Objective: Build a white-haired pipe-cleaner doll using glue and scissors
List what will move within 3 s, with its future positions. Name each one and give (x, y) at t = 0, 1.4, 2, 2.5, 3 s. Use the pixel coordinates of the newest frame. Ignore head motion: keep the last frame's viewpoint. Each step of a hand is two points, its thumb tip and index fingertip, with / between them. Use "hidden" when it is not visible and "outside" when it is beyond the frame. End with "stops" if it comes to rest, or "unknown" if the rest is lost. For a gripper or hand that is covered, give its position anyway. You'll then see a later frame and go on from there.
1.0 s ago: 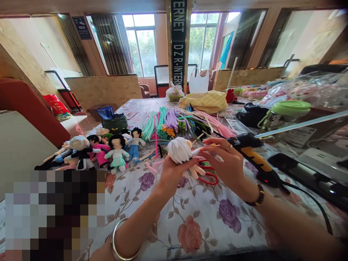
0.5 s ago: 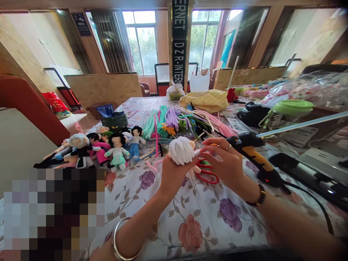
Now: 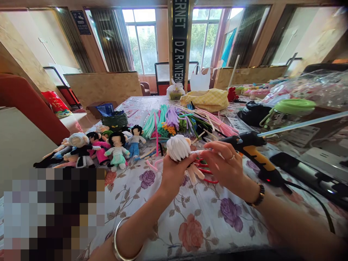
white-haired pipe-cleaner doll: (183, 154) (173, 149) (172, 149) (174, 149) (174, 149)
black and orange hot glue gun: (253, 152) hidden (233, 144) (232, 147) (231, 148)
left hand: (197, 153)/(191, 151) (186, 146)/(181, 147) (184, 145)/(179, 146) (187, 147)/(181, 146) (188, 147)/(181, 146)

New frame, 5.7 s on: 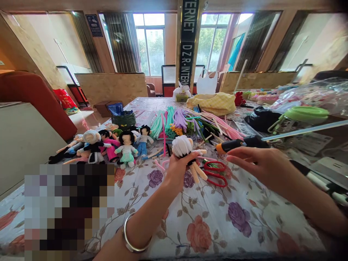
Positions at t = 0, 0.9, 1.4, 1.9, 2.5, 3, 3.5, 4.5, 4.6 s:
white-haired pipe-cleaner doll: (186, 154) (195, 155) (196, 155) (196, 153) (199, 155) (200, 156) (200, 157) (195, 157) (195, 157)
left hand: (200, 152)/(194, 150) (210, 157)/(205, 158) (210, 157)/(205, 156) (212, 159)/(202, 153) (210, 162)/(202, 151) (210, 164)/(202, 152) (209, 164)/(203, 153) (208, 156)/(203, 157) (208, 156)/(203, 157)
right hand: (228, 160)/(228, 159) (215, 160)/(212, 157) (215, 160)/(213, 157) (213, 163)/(213, 156) (212, 161)/(212, 156) (212, 161)/(212, 156) (213, 160)/(212, 158) (214, 155)/(216, 170) (214, 156)/(215, 170)

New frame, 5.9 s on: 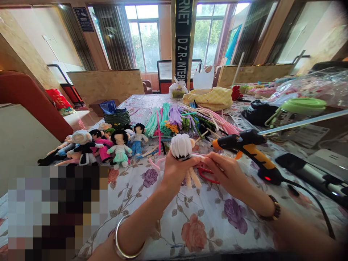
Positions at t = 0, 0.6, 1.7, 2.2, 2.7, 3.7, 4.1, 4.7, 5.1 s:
white-haired pipe-cleaner doll: (185, 154) (192, 154) (203, 157) (204, 154) (200, 146) (198, 146) (202, 145) (201, 144) (197, 149)
left hand: (202, 157)/(193, 145) (209, 158)/(203, 146) (207, 160)/(186, 134) (203, 154)/(191, 139) (195, 146)/(187, 147) (175, 136)/(188, 140) (184, 140)/(192, 140) (179, 139)/(189, 138) (177, 138)/(189, 139)
right hand: (206, 160)/(207, 169) (209, 151)/(210, 162) (209, 151)/(208, 157) (208, 151)/(206, 156) (206, 152)/(206, 164) (202, 157)/(202, 165) (204, 158)/(204, 164) (202, 158)/(203, 170) (201, 163)/(203, 168)

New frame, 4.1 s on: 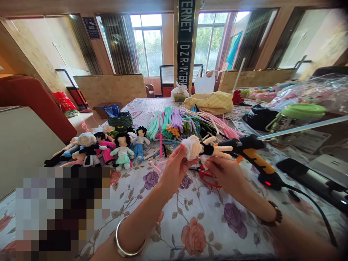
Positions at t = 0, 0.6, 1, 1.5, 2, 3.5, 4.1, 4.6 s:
white-haired pipe-cleaner doll: (203, 149) (201, 148) (197, 152) (194, 157) (193, 156) (151, 145) (163, 147) (176, 157)
left hand: (184, 144)/(193, 144) (180, 142)/(190, 141) (178, 141)/(190, 143) (191, 146)/(194, 145) (196, 148)/(198, 146) (155, 138)/(151, 137) (167, 140)/(167, 141) (179, 157)/(187, 156)
right hand: (205, 161)/(204, 167) (202, 162)/(203, 173) (201, 166)/(204, 172) (206, 160)/(208, 164) (204, 159)/(203, 168) (209, 147)/(203, 152) (167, 126)/(165, 127) (146, 129)/(140, 131)

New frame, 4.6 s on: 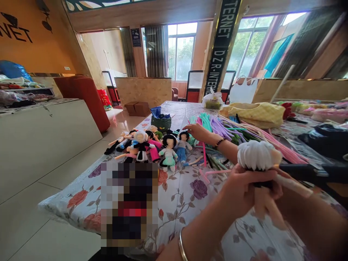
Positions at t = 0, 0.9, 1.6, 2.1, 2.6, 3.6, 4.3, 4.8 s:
white-haired pipe-cleaner doll: (262, 172) (245, 163) (243, 163) (237, 159) (236, 158) (257, 161) (266, 162) (271, 169)
white pipe cleaner: hidden hidden hidden (212, 106) (229, 120) (287, 171) (311, 174) (309, 179)
left hand: (277, 174)/(278, 174) (255, 162)/(262, 162) (251, 160)/(255, 161) (244, 157)/(254, 154) (228, 149)/(241, 144) (265, 155)/(254, 152) (267, 159)/(255, 150) (272, 160)/(259, 162)
right hand: (189, 131)/(182, 132) (190, 133)/(181, 137) (187, 129)/(184, 132) (204, 105)/(200, 109) unknown

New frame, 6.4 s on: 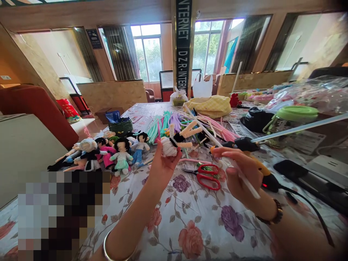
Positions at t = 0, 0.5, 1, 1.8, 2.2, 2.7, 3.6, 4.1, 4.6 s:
white-haired pipe-cleaner doll: (174, 141) (172, 141) (183, 149) (195, 158) (183, 150) (187, 153) (175, 147) stops
white pipe cleaner: (225, 153) (226, 148) (220, 144) (214, 143) (214, 146) (219, 146) (213, 144) (211, 148) (211, 148)
left hand: (161, 140)/(168, 141) (163, 144)/(166, 143) (176, 149)/(178, 150) (188, 154)/(192, 155) (176, 147)/(182, 148) (182, 150)/(188, 149) (173, 146)/(174, 141) (174, 147)/(173, 142) (176, 148)/(173, 148)
right hand: (229, 169)/(223, 156) (225, 168)/(214, 159) (215, 160)/(207, 150) (212, 156)/(204, 154) (210, 161)/(204, 159) (207, 159)/(208, 158) (210, 152)/(203, 143) unknown

